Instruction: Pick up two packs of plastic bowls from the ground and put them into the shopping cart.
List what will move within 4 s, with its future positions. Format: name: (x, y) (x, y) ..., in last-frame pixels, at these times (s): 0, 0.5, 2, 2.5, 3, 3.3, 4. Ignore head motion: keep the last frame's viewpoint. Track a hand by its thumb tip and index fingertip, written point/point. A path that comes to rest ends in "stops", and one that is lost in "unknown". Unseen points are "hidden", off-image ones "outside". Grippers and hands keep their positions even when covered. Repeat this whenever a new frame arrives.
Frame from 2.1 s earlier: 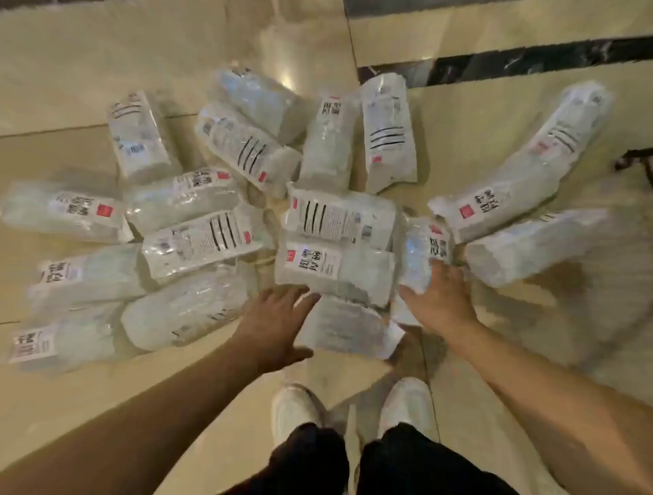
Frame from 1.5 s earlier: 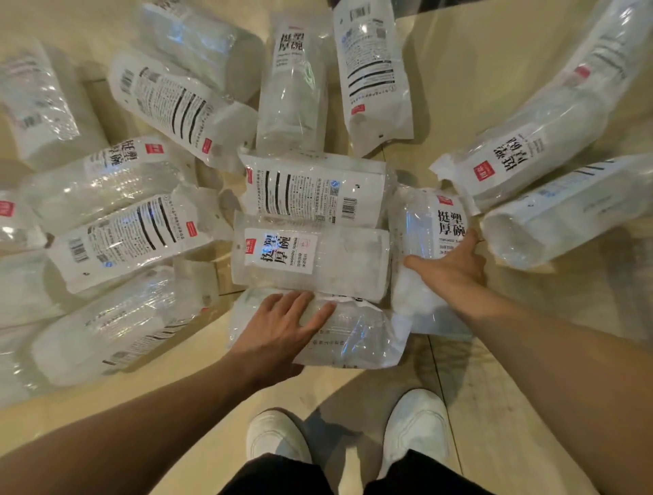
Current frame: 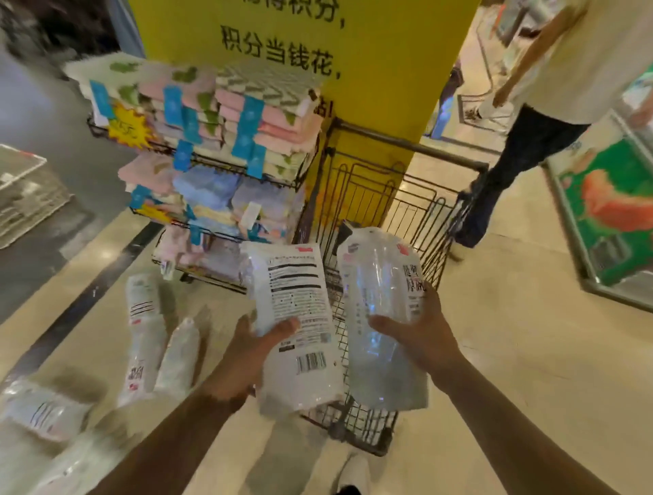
clear pack of plastic bowls: (294, 327) (336, 303) (333, 312) stops
clear pack of plastic bowls: (383, 316) (390, 276) (347, 284) stops
left hand: (299, 323)/(292, 311) (352, 293)/(331, 292) (237, 453)/(234, 443) outside outside outside outside
right hand: (369, 321)/(405, 283) (376, 279)/(396, 245) (336, 342)/(337, 348) outside outside outside outside

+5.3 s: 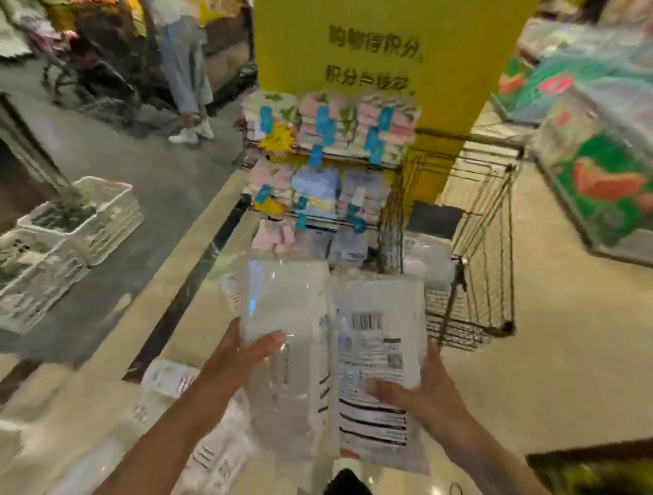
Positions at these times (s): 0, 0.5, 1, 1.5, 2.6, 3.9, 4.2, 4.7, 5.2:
clear pack of plastic bowls: (288, 357) (473, 355) (460, 278) (437, 284) (428, 320) stops
clear pack of plastic bowls: (380, 367) (572, 393) (537, 247) (466, 238) (435, 277) stops
left hand: (282, 338)/(270, 310) (522, 322)/(478, 304) (498, 248)/(462, 251) (454, 243)/(425, 266) (494, 308)/(475, 310) outside outside outside outside
right hand: (363, 386)/(396, 328) (573, 393)/(606, 366) (543, 260)/(558, 222) (473, 244)/(463, 219) (491, 258)/(484, 260) (363, 446)/(368, 445) (257, 487)/(263, 485) outside outside

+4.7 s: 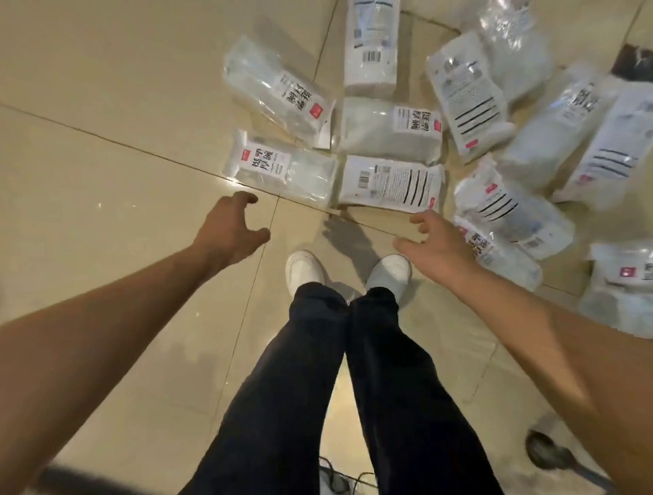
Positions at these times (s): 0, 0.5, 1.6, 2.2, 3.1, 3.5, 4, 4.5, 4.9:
clear pack of plastic bowls: (283, 168) (287, 160) hidden hidden hidden outside outside outside outside
clear pack of plastic bowls: (392, 185) (394, 177) hidden hidden hidden outside outside outside outside
left hand: (268, 235)/(251, 201) (299, 189)/(297, 139) unknown
right hand: (391, 240)/(405, 219) (377, 205)/(385, 153) unknown

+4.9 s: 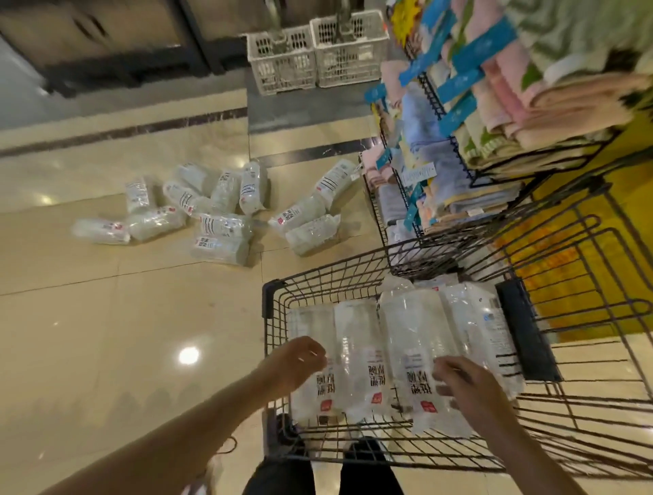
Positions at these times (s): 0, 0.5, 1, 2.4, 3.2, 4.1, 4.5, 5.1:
clear pack of plastic bowls: (156, 223) (156, 223) (156, 223) (156, 223) (157, 222) (82, 97) (111, 175) (251, 325)
clear pack of plastic bowls: (223, 226) (223, 226) (223, 226) (223, 226) (224, 219) (109, 101) (86, 228) (254, 412)
left hand: (324, 361)/(324, 360) (134, 422)/(143, 419) outside (75, 233)/(79, 235) (163, 227)/(158, 207) (51, 63)/(74, 61) (31, 133)/(109, 139) (217, 304)/(249, 293)
right hand: (436, 362)/(431, 364) (328, 401)/(326, 406) (130, 325)/(129, 330) (148, 184)/(148, 186) (207, 227)/(222, 210) (53, 78)/(108, 85) (15, 191)/(75, 208) (203, 379)/(248, 390)

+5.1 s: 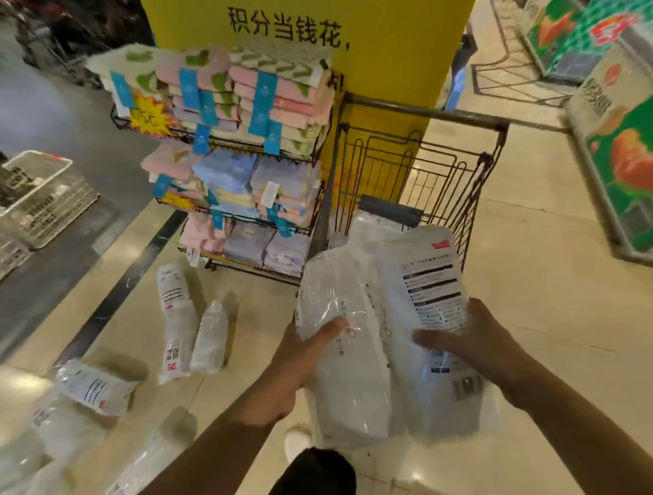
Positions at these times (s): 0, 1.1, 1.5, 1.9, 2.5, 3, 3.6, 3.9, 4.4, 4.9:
clear pack of plastic bowls: (431, 332) (367, 298) stops
clear pack of plastic bowls: (151, 457) (151, 457) (151, 457) (151, 457) (151, 457) (151, 457) (135, 476) (126, 441) outside (16, 290)
clear pack of plastic bowls: (210, 338) (210, 338) (210, 338) (210, 338) (210, 338) (210, 338) (221, 331) (212, 330) (93, 304) (115, 246)
left hand: (348, 320)/(334, 312) (370, 354)/(337, 386) (365, 434)/(346, 434) outside outside (119, 472)/(96, 464) (167, 465)/(148, 442) (142, 432)/(109, 426) outside outside/(23, 233)
right hand: (411, 337)/(427, 305) (395, 295)/(388, 273) (381, 324)/(379, 325) (333, 394)/(333, 399) (200, 394)/(202, 399) (171, 350)/(185, 339) (196, 342)/(215, 339) (187, 338)/(217, 329) (48, 306)/(89, 283) (50, 240)/(117, 223)

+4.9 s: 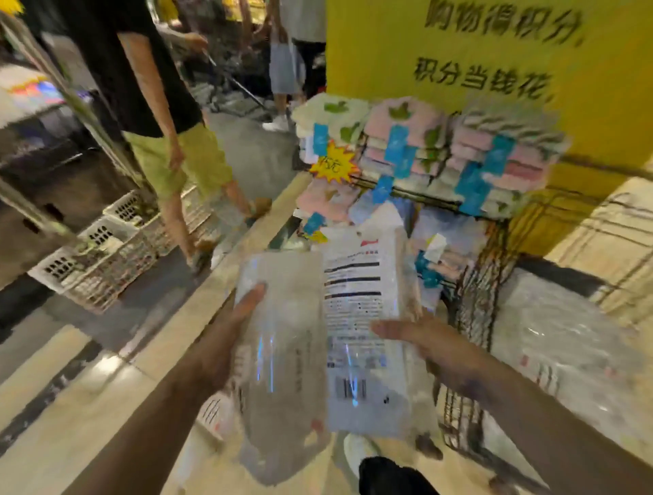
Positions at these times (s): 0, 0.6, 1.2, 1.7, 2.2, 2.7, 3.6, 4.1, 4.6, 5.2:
clear pack of plastic bowls: (281, 362) (509, 462) outside outside outside outside outside hidden hidden hidden
clear pack of plastic bowls: (375, 327) outside outside outside outside outside outside hidden hidden hidden
left hand: (270, 292)/(282, 299) (549, 435)/(503, 385) outside outside/(642, 367) outside/(632, 324) outside/(625, 332) outside outside outside outside
right hand: (367, 335)/(373, 299) outside outside outside outside outside/(629, 265) outside outside outside outside

